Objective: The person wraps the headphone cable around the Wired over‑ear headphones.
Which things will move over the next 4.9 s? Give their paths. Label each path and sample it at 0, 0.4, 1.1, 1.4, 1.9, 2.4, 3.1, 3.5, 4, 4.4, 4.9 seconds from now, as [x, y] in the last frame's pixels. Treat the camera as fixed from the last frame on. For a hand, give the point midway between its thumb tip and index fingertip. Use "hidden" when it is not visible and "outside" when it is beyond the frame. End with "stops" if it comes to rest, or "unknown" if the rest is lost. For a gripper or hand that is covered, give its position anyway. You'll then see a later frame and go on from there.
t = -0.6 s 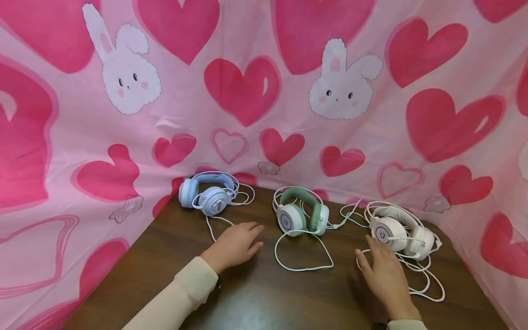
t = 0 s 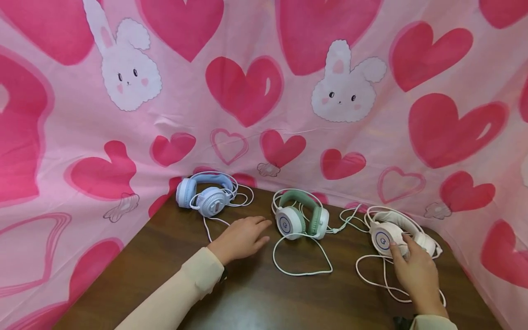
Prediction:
white wired over-ear headphones: [402, 235] [402, 235] [399, 235] [399, 236] [400, 236] [402, 237] [404, 238] [400, 237] [394, 235] [381, 230] [362, 231]
left hand: [269, 233] [271, 233] [268, 232] [268, 232] [268, 233] [268, 233] [269, 234] [275, 232] [295, 227] [299, 225] [301, 221]
right hand: [403, 241] [422, 236] [440, 241] [432, 243] [418, 242] [424, 245] [430, 246] [429, 243] [425, 240] [412, 233] [392, 229]

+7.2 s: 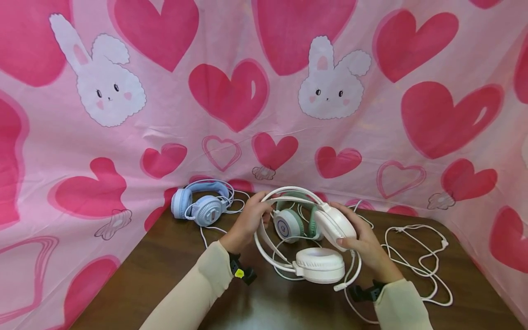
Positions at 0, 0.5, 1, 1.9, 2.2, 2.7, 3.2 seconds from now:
white wired over-ear headphones: [308, 237] [298, 221] [289, 209] [274, 188] [270, 189] [282, 216] [292, 249]
left hand: [273, 207] [260, 192] [242, 182] [225, 178] [228, 178] [252, 187] [281, 211]

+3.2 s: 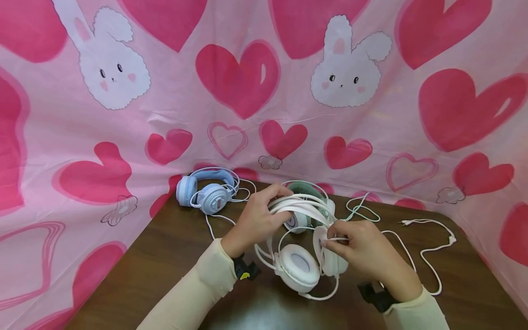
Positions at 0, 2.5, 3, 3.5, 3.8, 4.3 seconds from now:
white wired over-ear headphones: [304, 242] hidden [299, 187] [288, 181] [286, 181] [276, 175]
left hand: [293, 203] [265, 181] [252, 174] [241, 169] [237, 165] [228, 162]

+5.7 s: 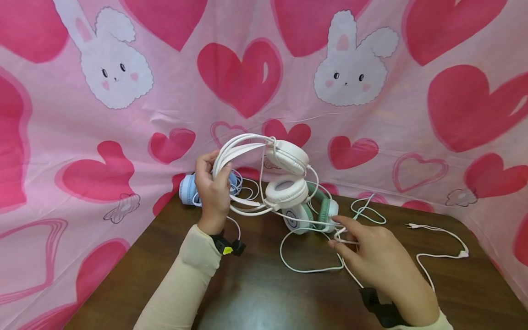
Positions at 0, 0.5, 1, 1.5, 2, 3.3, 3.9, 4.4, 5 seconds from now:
white wired over-ear headphones: [266, 174] [263, 174] [292, 199] [310, 239] [312, 248] [323, 263] [333, 252] [333, 231] [315, 196]
left hand: [222, 157] [224, 158] [259, 172] [286, 200] [286, 204] [276, 200] [271, 184] [266, 178] [249, 171]
right hand: [331, 233] [342, 241] [354, 247] [367, 246] [372, 239] [363, 223] unknown

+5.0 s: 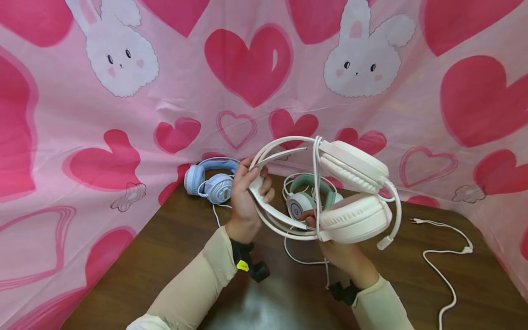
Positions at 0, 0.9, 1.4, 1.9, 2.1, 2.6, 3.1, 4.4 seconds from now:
white wired over-ear headphones: [323, 191] [293, 169] [290, 172] [297, 179] [299, 182] [301, 193] [308, 212] [314, 244]
left hand: [256, 164] [230, 152] [244, 157] [261, 165] [263, 166] [277, 174] [292, 190] [292, 206]
right hand: [304, 224] [299, 232] [301, 240] [305, 241] [308, 242] [316, 245] [333, 235] [361, 242]

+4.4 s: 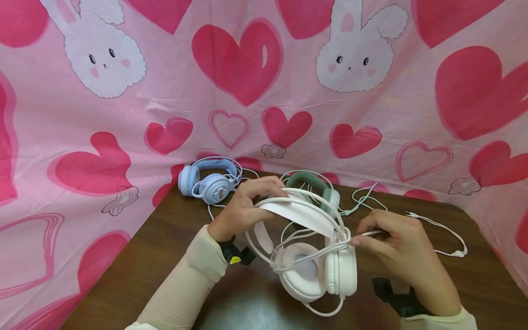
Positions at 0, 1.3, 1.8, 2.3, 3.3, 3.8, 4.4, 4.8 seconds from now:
white wired over-ear headphones: [307, 245] [339, 251] [336, 218] [321, 191] [299, 174] [286, 170] [287, 178] [299, 190]
left hand: [284, 206] [276, 185] [269, 175] [261, 169] [241, 159] [240, 156] [261, 165] [277, 174]
right hand: [355, 241] [354, 218] unknown

